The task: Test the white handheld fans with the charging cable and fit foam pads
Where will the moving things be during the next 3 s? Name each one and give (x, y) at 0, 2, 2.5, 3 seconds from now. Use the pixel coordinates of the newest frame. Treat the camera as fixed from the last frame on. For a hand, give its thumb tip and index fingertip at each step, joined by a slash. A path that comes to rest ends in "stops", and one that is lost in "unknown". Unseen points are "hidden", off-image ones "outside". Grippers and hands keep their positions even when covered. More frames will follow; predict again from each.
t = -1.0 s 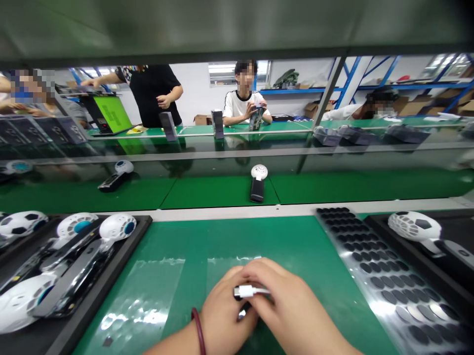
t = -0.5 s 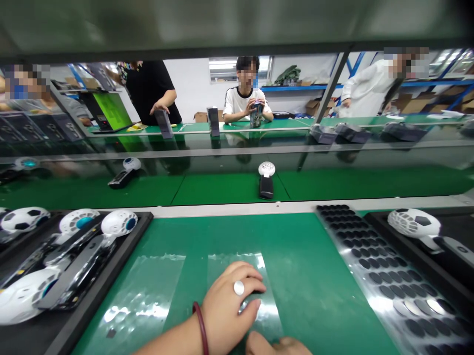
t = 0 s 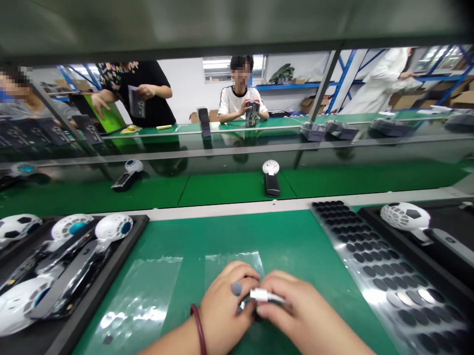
white charging cable: (262, 295) hidden hidden (239, 352)
round black foam pads: (237, 289) (241, 282) stops
left hand: (254, 303)/(265, 294) (251, 297)/(263, 281) (251, 297)/(261, 282) (250, 293)/(259, 278)

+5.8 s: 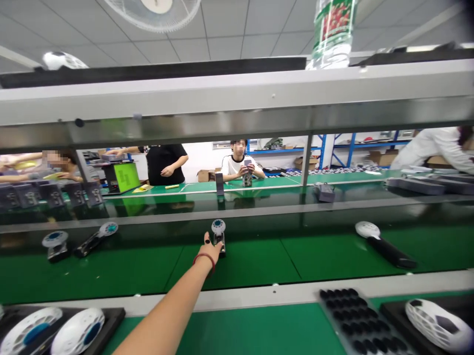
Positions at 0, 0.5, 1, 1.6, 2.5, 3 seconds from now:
white handheld fan with black handle: (218, 237) (248, 260) outside outside outside outside
round black foam pads: (207, 241) (221, 258) outside outside outside outside
left hand: (219, 242)/(215, 238) (242, 264)/(238, 259) outside/(206, 354) outside outside outside

